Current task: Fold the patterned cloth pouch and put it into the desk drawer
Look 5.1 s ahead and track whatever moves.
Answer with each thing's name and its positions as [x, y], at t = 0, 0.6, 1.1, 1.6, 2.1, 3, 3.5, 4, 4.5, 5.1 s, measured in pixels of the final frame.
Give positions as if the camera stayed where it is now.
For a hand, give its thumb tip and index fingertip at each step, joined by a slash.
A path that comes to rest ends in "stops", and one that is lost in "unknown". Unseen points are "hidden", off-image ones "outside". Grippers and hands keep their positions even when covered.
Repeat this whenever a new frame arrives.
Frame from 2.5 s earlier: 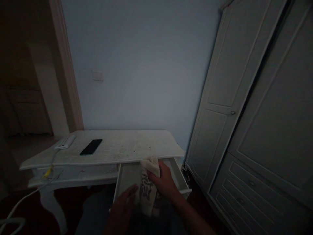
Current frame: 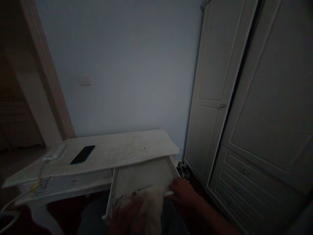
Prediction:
patterned cream cloth pouch: [144, 208] [126, 213] [143, 203] [136, 207] [132, 174] [127, 187] [132, 181] [151, 172] [131, 182] [147, 174]
left hand: [135, 215]/[146, 206] [110, 228]/[128, 202] [140, 213]/[148, 193] [129, 213]/[140, 194] [132, 184]/[137, 167] [138, 209]/[141, 199] [138, 210]/[138, 203] [136, 216]/[139, 207] [134, 215]/[139, 214] [137, 220]/[139, 216]
right hand: [166, 200]/[172, 193] [166, 197]/[172, 192] [165, 199]/[172, 191] [165, 199]/[172, 191] [165, 199]/[172, 192] [132, 201]/[131, 192] [132, 184]/[129, 173] [152, 169]/[152, 160] [129, 187]/[130, 168] [148, 169]/[148, 162]

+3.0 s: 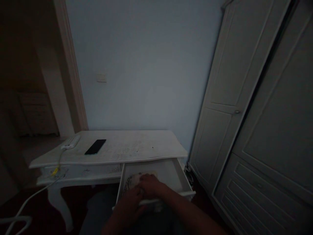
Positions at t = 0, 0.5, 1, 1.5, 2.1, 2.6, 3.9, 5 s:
patterned cream cloth pouch: [134, 183] [138, 178] [157, 172] [137, 179] [153, 173] [132, 185] [132, 188] [149, 174]
left hand: [143, 206]/[146, 197] [144, 207]/[144, 200] [141, 213]/[143, 205] [138, 211]/[143, 211] [142, 217]/[143, 213] [141, 219]/[143, 213] stops
right hand: [138, 197]/[137, 189] [138, 181]/[136, 170] [158, 169]/[158, 160] [135, 183]/[137, 165] [154, 168]/[154, 161] [129, 185]/[131, 169] [129, 197]/[128, 181] [146, 168]/[149, 162]

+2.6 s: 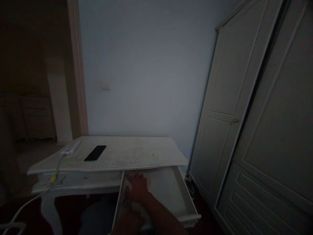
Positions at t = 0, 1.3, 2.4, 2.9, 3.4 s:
patterned cream cloth pouch: [130, 195] [131, 198] [148, 183] [136, 204] [160, 184]
left hand: [139, 233]/[142, 227] [140, 232]/[143, 223] [139, 234]/[142, 225] outside/[147, 218] unknown
right hand: [127, 195]/[130, 177] [126, 208]/[126, 190] [146, 177]/[148, 170] [138, 216]/[133, 201] [159, 178]/[159, 170]

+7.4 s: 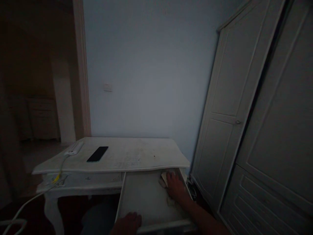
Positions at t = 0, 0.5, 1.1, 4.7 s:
patterned cream cloth pouch: [168, 187] [138, 182] [172, 197] [155, 229]
right hand: [170, 187]/[167, 174] [137, 191]/[137, 176] [170, 196]/[166, 183] outside/[151, 229]

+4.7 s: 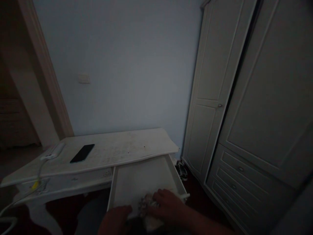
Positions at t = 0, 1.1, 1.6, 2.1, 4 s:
patterned cream cloth pouch: [149, 210] hidden [183, 180] [185, 179] hidden
white wooden desk drawer: [145, 187] [145, 187] [146, 186] [146, 174] [146, 171]
left hand: [128, 221]/[132, 214] [131, 221]/[134, 210] [131, 220]/[132, 218] [135, 188]/[133, 186] [128, 165]/[135, 167]

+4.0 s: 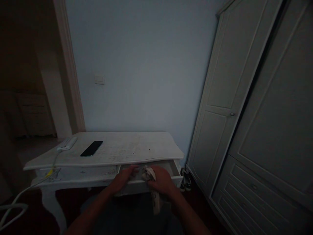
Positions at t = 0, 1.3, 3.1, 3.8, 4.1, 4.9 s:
patterned cream cloth pouch: hidden [148, 188] hidden [145, 198] [154, 194] [168, 196]
left hand: [132, 165]/[139, 168] [135, 165]/[135, 180] [133, 173]/[136, 171] [133, 185]/[138, 181] [133, 185]/[137, 183] unknown

